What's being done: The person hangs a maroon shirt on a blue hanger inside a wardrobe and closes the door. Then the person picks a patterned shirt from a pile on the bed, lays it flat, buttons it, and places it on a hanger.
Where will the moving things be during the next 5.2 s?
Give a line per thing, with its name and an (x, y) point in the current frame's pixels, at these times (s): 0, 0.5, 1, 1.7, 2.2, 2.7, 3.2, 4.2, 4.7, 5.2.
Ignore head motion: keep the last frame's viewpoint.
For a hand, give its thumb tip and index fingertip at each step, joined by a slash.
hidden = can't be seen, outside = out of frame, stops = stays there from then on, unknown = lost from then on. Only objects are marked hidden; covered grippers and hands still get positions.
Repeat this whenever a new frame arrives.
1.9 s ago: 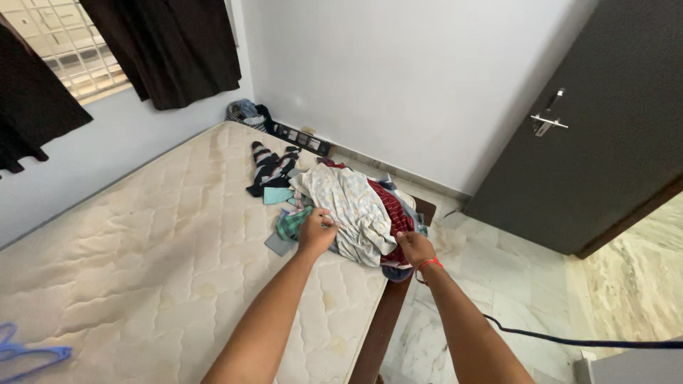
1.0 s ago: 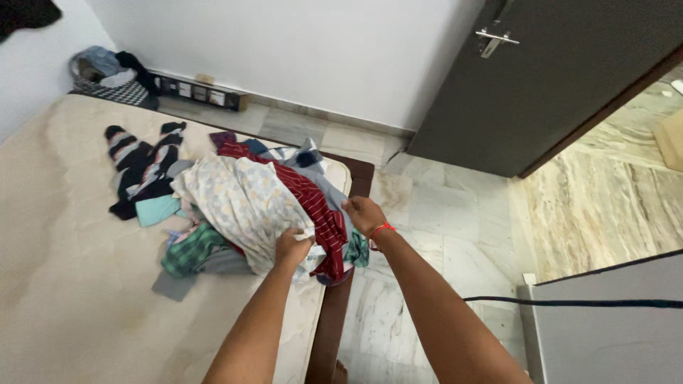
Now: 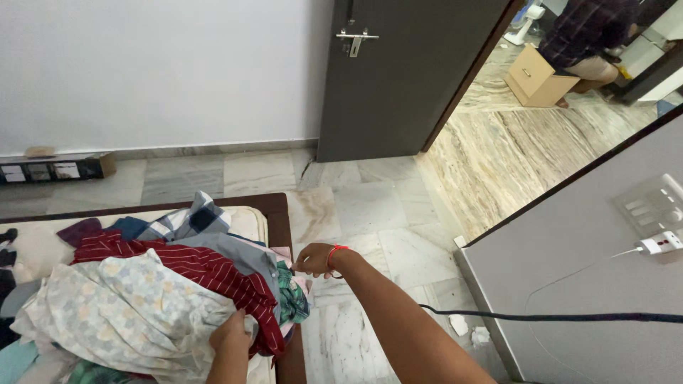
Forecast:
pale floral-patterned short-sleeved shirt: (128, 315) (148, 290) (181, 266) (197, 223) (194, 204) (166, 225) (143, 252) (137, 269) (124, 293) (59, 328)
left hand: (239, 306)/(239, 326) (250, 284)/(250, 268) (218, 233)/(181, 216) (138, 134)/(127, 108) (107, 142)/(54, 110) outside outside outside outside outside
right hand: (295, 267)/(301, 270) (255, 253)/(267, 259) (254, 210)/(250, 166) (234, 207)/(201, 155) (237, 102)/(245, 87) (232, 97)/(248, 80) (213, 92)/(211, 107) (181, 142)/(171, 151) (133, 116)/(154, 118) (68, 138)/(64, 139)

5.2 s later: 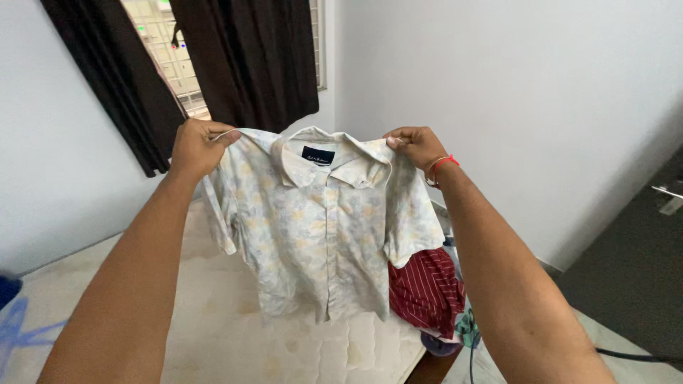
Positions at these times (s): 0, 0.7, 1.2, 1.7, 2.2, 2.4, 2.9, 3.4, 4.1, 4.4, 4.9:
pale floral-patterned short-sleeved shirt: (320, 229) (246, 286) (247, 288) (235, 286) (238, 292) (232, 289) (253, 280) (256, 285) (249, 300) (249, 317) (247, 314)
left hand: (238, 135)/(237, 131) (145, 196)/(132, 203) (149, 236)/(135, 248) (161, 278)/(163, 286) (125, 261)/(96, 264) (141, 241)/(112, 245) (180, 237)/(180, 250) (217, 289)/(201, 272) (211, 342)/(198, 329) (213, 375)/(199, 361) (218, 377)/(202, 360)
right hand: (389, 141)/(385, 141) (285, 185)/(297, 197) (281, 213)/(307, 206) (284, 216)/(288, 223) (259, 200)/(263, 201) (254, 201)/(266, 199) (268, 211)/(275, 214) (286, 259)/(292, 242) (306, 290)/(315, 285) (316, 321)/(328, 311) (313, 326)/(309, 293)

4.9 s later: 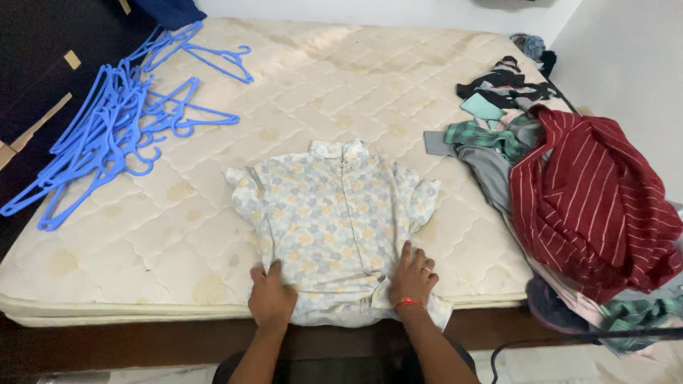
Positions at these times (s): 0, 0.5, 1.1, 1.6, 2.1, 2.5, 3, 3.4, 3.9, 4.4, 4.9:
pale floral-patterned short-sleeved shirt: (336, 233) (347, 239) (341, 249) (330, 245) (341, 255) (338, 259) (344, 259) (341, 261) (343, 266) (345, 265) (335, 270)
left hand: (285, 283)/(276, 256) (381, 286)/(379, 273) (363, 276)/(360, 260) (392, 251)/(390, 231) (305, 248)/(294, 234) (302, 251)/(293, 242) (286, 252)/(286, 238) (288, 268)/(288, 232) (293, 280)/(288, 273) (340, 242)/(338, 226) (330, 233)/(328, 234)
right hand: (401, 282)/(413, 244) (404, 287)/(416, 258) (381, 276)/(396, 236) (361, 241)/(374, 215) (408, 236)/(417, 219) (425, 240)/(434, 243) (392, 232)/(408, 217) (353, 257)/(354, 247) (349, 290)/(357, 291) (347, 244)/(351, 233) (335, 241)/(335, 243)

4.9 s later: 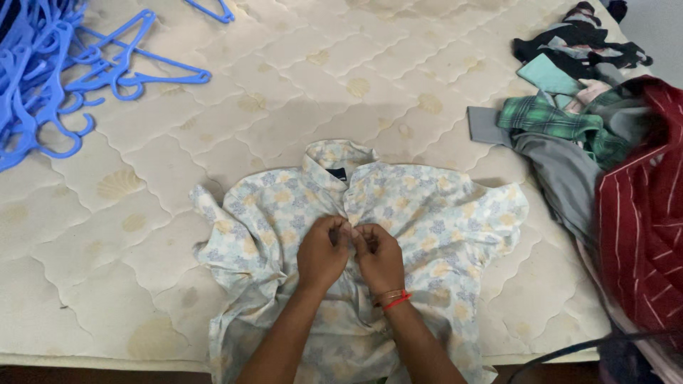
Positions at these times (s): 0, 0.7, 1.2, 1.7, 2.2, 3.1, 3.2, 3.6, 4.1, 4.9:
pale floral-patterned short-sleeved shirt: (350, 267) (353, 266) (354, 264) (355, 264) (348, 269) (346, 242) (347, 241) (344, 248) stops
left hand: (347, 224)/(345, 223) (350, 229)/(349, 226) (355, 241)/(356, 236) (360, 236)/(354, 228) (252, 196)/(226, 178) (336, 231)/(334, 219) (345, 244)/(337, 224) (324, 271)/(324, 271) (353, 235)/(346, 227) (349, 239)/(345, 240)
right hand: (352, 232)/(352, 233) (360, 230)/(352, 235) (364, 223)/(355, 242) (377, 225)/(367, 237) (449, 210)/(493, 198) (368, 236)/(384, 219) (366, 241)/(385, 221) (366, 278)/(375, 275) (365, 241)/(369, 238) (355, 239)/(355, 243)

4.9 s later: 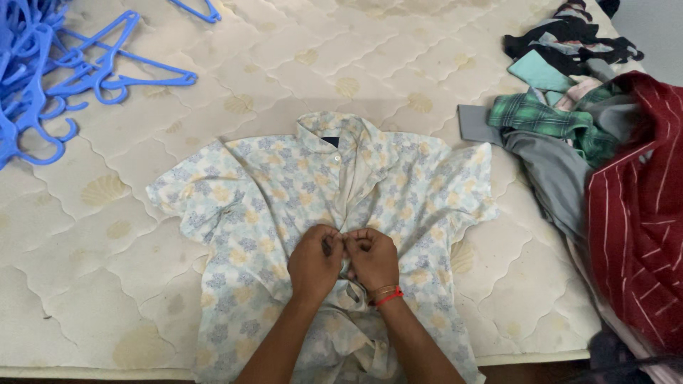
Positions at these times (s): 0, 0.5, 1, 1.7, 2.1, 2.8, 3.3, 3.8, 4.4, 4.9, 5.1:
left hand: (340, 238)/(336, 238) (344, 234)/(337, 230) (342, 237)/(337, 237) (338, 239)/(335, 236) (343, 239)/(343, 235) (345, 237)/(340, 228) (322, 226)/(323, 229) (345, 235)/(336, 226) (333, 227)/(323, 223) (324, 227)/(315, 215) (322, 228)/(312, 215)
right hand: (345, 237)/(346, 241) (347, 233)/(345, 238) (349, 233)/(347, 238) (343, 236)/(338, 241) (350, 230)/(344, 241) (355, 230)/(348, 241) (396, 215)/(389, 214) (450, 208)/(456, 199) (469, 217)/(474, 202) (380, 176)/(395, 157) (395, 151)/(404, 137)

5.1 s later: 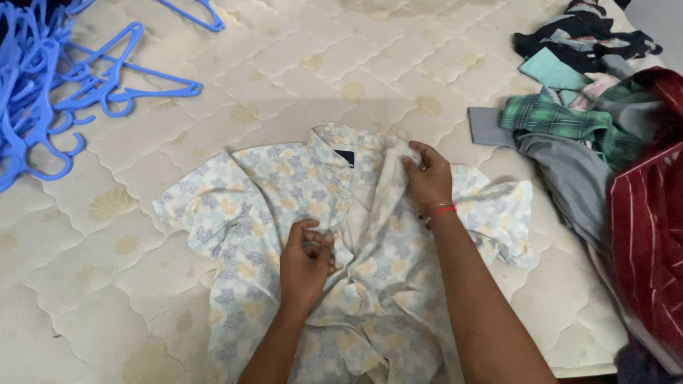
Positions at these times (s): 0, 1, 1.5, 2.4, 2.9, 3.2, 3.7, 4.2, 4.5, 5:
pale floral-patterned short-sleeved shirt: (347, 256) (338, 225) (348, 237) (340, 243) (341, 247) (338, 247) (336, 249) (336, 251) (341, 251) (348, 252)
left hand: (331, 240)/(320, 226) (287, 148)/(257, 106) (367, 294)/(357, 262) (340, 254)/(340, 244) (341, 248)/(337, 236) (343, 255)/(339, 239) (336, 252)/(333, 245) (339, 251)/(338, 250) (342, 251)/(341, 251) (350, 251)/(344, 250)
right hand: (402, 160)/(411, 145) (392, 165)/(426, 125) (428, 261)/(463, 256) (357, 259)/(371, 244) (350, 263)/(346, 258) (352, 257)/(349, 241) (347, 255)/(346, 246) (346, 249)/(349, 251) (350, 249)/(352, 251) (358, 250)/(354, 250)

